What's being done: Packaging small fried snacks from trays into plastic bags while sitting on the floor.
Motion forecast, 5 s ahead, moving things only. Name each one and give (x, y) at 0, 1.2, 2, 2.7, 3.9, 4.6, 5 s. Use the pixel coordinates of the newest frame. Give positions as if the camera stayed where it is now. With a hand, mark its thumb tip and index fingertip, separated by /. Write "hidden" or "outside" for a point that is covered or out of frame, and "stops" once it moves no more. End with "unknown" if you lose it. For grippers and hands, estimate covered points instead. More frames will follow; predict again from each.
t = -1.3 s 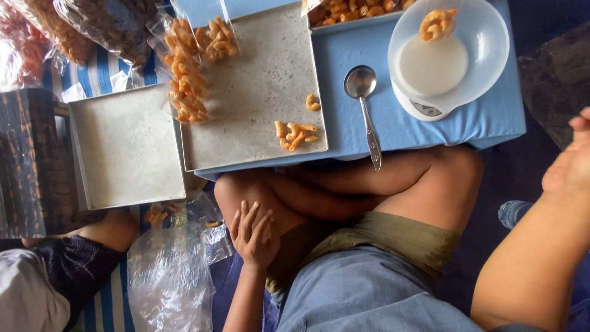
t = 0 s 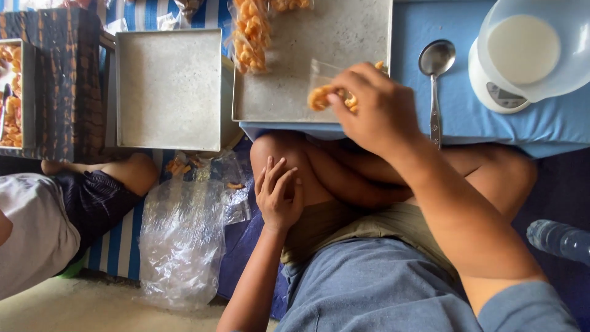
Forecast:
small plastic bag of fried snacks: (327, 95) (246, 85) stops
left hand: (295, 179)/(297, 171) (293, 179)/(296, 174) (296, 180)/(295, 174) (304, 179)/(302, 174) (273, 194)/(261, 181) (248, 161)/(251, 156) (251, 163)/(248, 152)
right hand: (333, 94)/(337, 88) (250, 85)/(247, 79) (272, 126)/(269, 107) (370, 194)/(366, 181) (360, 214)/(360, 211) (363, 210)/(362, 205) (363, 210)/(364, 204)

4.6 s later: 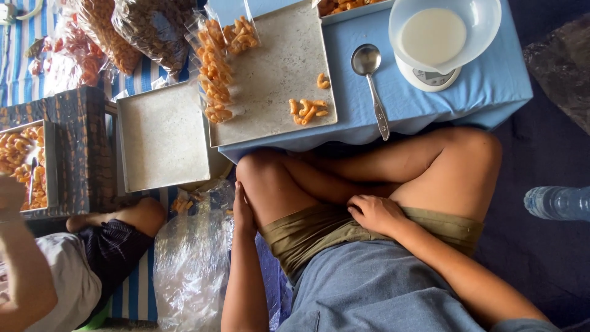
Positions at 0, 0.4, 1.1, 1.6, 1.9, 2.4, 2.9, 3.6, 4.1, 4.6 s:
small plastic bag of fried snacks: hidden (146, 171) (146, 171) (146, 171) (147, 173) (166, 166) (319, 181) (425, 112) (427, 60) (429, 24)
left hand: (238, 183)/(243, 179) (238, 181)/(235, 173) (208, 183)/(213, 181) (166, 197)/(160, 199) (158, 193)/(149, 196) (169, 196)/(162, 189) (317, 203)/(318, 199) (311, 191)/(302, 159) (283, 181)/(275, 164) (284, 178)/(278, 162)
right hand: (349, 208)/(350, 205) (348, 208)/(351, 203) (346, 205)/(348, 201) (349, 204)/(350, 203) (347, 204)/(349, 202) (346, 204)/(348, 203) (350, 194)/(357, 164) (457, 86)/(458, 85) unknown

